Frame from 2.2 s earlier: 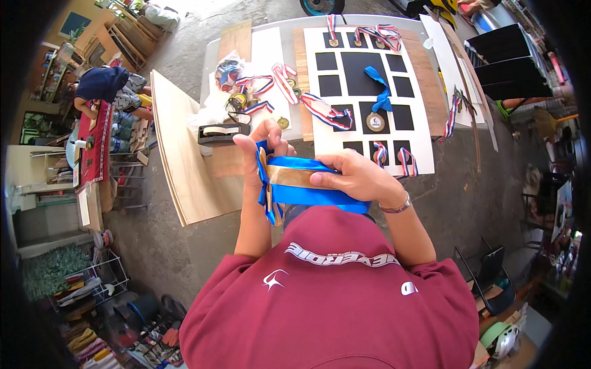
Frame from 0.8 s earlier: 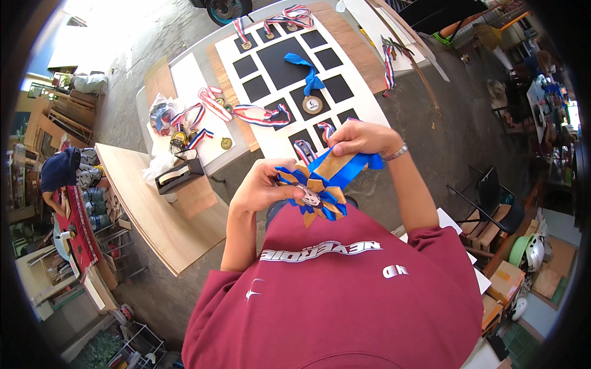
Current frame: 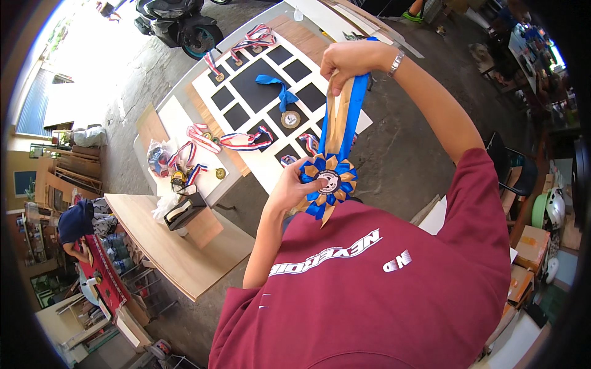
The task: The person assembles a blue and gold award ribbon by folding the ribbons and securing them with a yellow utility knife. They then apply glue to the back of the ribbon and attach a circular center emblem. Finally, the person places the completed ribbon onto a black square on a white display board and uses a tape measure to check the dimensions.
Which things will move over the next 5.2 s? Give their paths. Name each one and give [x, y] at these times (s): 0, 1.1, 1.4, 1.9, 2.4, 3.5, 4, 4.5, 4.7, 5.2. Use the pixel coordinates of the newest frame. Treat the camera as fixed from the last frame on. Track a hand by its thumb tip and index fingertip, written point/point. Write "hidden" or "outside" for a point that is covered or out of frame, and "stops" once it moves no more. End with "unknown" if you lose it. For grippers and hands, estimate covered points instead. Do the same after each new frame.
blue and gold rosette: [328, 182] [269, 224] [262, 235] [269, 236] [265, 216] [300, 222] [282, 211] [244, 208] [249, 208] [283, 207]
long blue and gold ribbon loop: [344, 113] [292, 206] [286, 218] [290, 229] [320, 201] [329, 195] [330, 170] [319, 155] [323, 152] [340, 156]
left hand: [328, 182]/[324, 167] [260, 225]/[256, 209] [248, 230]/[250, 222] [266, 237]/[261, 227] [262, 238]/[254, 233] [295, 225]/[285, 202] [283, 211]/[278, 197] [241, 203]/[233, 182] [249, 205]/[242, 190] [274, 204]/[265, 194]
right hand: [337, 94]/[344, 79] [289, 199]/[266, 187] [267, 208]/[277, 207] [283, 227]/[288, 219] [309, 257]/[308, 256] [305, 191]/[310, 181] [338, 169]/[331, 157] [375, 110]/[377, 109] [381, 92]/[376, 88] [385, 102]/[379, 99]

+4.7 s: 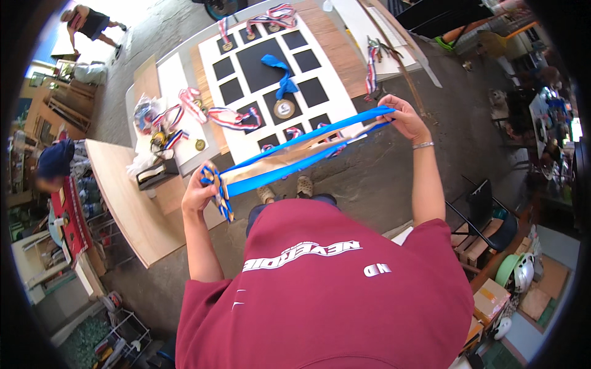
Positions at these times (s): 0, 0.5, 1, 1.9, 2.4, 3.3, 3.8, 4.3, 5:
blue and gold rosette: [216, 191] [249, 197] [233, 239] [280, 232] [390, 116] [389, 107] [352, 61] [348, 61] [347, 56]
long blue and gold ribbon loop: [307, 152] [323, 160] [250, 207] [348, 217] [415, 122] [417, 111] [385, 67] [391, 65] [391, 65]
left hand: [216, 189]/[214, 170] [241, 195]/[234, 182] [240, 232]/[235, 218] [296, 223]/[302, 212] [384, 134]/[389, 126] [374, 122]/[378, 113] [348, 80]/[352, 75] [345, 79]/[349, 73] [346, 73]/[347, 68]
right hand: [385, 110]/[381, 105] [385, 121]/[381, 116] [252, 220]/[236, 208] [336, 210]/[346, 208] [408, 106]/[414, 109] [409, 98]/[412, 100] [355, 48]/[356, 45] [361, 45]/[355, 38] [360, 47]/[355, 38]

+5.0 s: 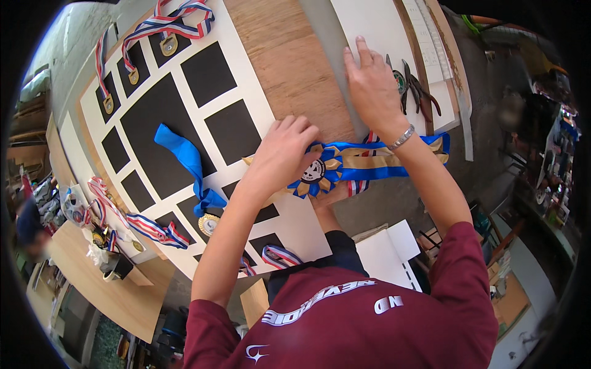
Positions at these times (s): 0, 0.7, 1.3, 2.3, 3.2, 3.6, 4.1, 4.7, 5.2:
blue and gold rosette: [313, 170] [328, 168] [328, 168] [315, 167] [315, 181] [312, 177] [303, 176] stops
yellow utility knife: [344, 38] [351, 36] [347, 107] [371, 178] [360, 180] [363, 185] [357, 187] [332, 199] [326, 192]
left hand: [314, 151]/[316, 139] [358, 58]/[335, 40] [346, 105]/[339, 90] [325, 171]/[341, 155] [310, 175]/[320, 160] [305, 182]/[316, 176] [316, 188]/[326, 179] [311, 188]/[308, 184] [305, 189]/[304, 184]
right hand: [356, 71]/[348, 47] [369, 68]/[377, 50] [346, 92]/[334, 88] [356, 177]/[354, 171] [344, 183]/[353, 172] [349, 191]/[356, 177] [345, 192]/[343, 181] [323, 206]/[334, 191] [318, 202]/[328, 192]

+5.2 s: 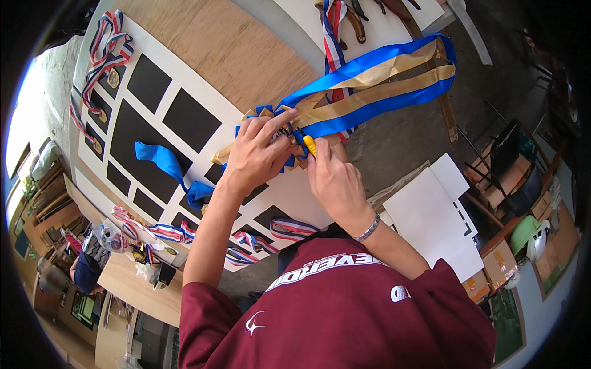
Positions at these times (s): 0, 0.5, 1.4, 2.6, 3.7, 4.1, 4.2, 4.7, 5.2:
yellow utility knife: [310, 146] [307, 143] [305, 142] [312, 146] [316, 141] [318, 132] [317, 134] [311, 134] [301, 133]
left hand: [290, 149]/[285, 144] [288, 146]/[283, 142] [288, 142]/[290, 124] [282, 138]/[283, 135] [281, 137]/[286, 131] [282, 142]/[290, 135] [285, 148]/[292, 136] [291, 144]/[287, 141] [288, 141]/[285, 140]
right hand: [309, 159]/[318, 145] [310, 156]/[318, 148] [309, 155]/[317, 147] [310, 157]/[318, 146] [312, 153]/[321, 139] [301, 145]/[313, 129] [300, 146]/[310, 133] [304, 146]/[312, 127] [309, 150]/[308, 124]

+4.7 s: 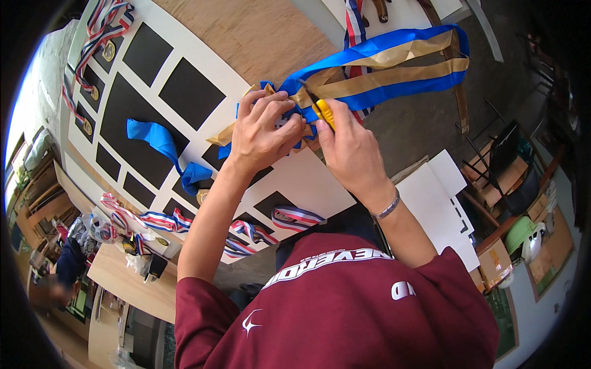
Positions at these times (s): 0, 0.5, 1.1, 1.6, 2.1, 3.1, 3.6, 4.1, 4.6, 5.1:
yellow utility knife: [324, 113] [313, 112] [306, 108] [316, 113] [327, 122] [359, 120] [337, 129] [340, 127] [329, 138] [319, 132]
left hand: [300, 124]/[296, 120] [296, 121]/[294, 118] [296, 120]/[295, 116] [299, 119]/[294, 117] [299, 118]/[295, 116] [296, 124]/[297, 116] [285, 121]/[288, 118] [290, 129]/[308, 115] [299, 130]/[302, 125] [298, 126]/[297, 125]
right hand: [317, 125]/[325, 106] [320, 130]/[321, 102] [331, 134]/[315, 98] [341, 136]/[323, 101] [344, 142]/[332, 109] [337, 128]/[359, 103] [332, 138]/[339, 109] [333, 134]/[332, 120] [326, 148]/[333, 121] [319, 148]/[325, 118]

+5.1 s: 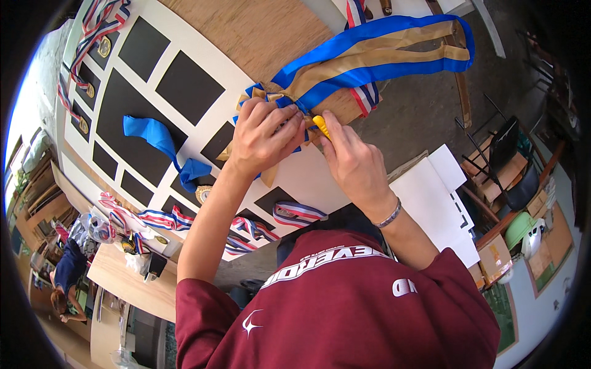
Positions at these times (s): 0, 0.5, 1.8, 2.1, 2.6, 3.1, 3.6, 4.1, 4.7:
blue and gold rosette: [276, 120] [275, 120] [278, 117] [279, 117] [275, 126] [274, 127] [272, 130] [276, 129] [235, 283]
long blue and gold ribbon loop: [377, 55] [377, 55] [377, 55] [377, 55] [384, 52] [346, 8] [357, 9] stops
yellow utility knife: [321, 125] [319, 124] [338, 138] [342, 139] [332, 77] outside outside outside outside
left hand: [300, 120]/[299, 118] [299, 120]/[299, 117] [303, 121]/[306, 114] [301, 121]/[304, 117] [302, 133]/[298, 122] [290, 134]/[268, 100] [287, 140]/[236, 120] [279, 130]/[250, 123] [214, 293]/[198, 263]
right hand: [321, 141]/[327, 111] [321, 141]/[326, 109] [345, 153]/[341, 120] [346, 155]/[346, 123] [343, 91]/[337, 62] outside outside [296, 122]/[305, 101] [249, 293]/[239, 282]

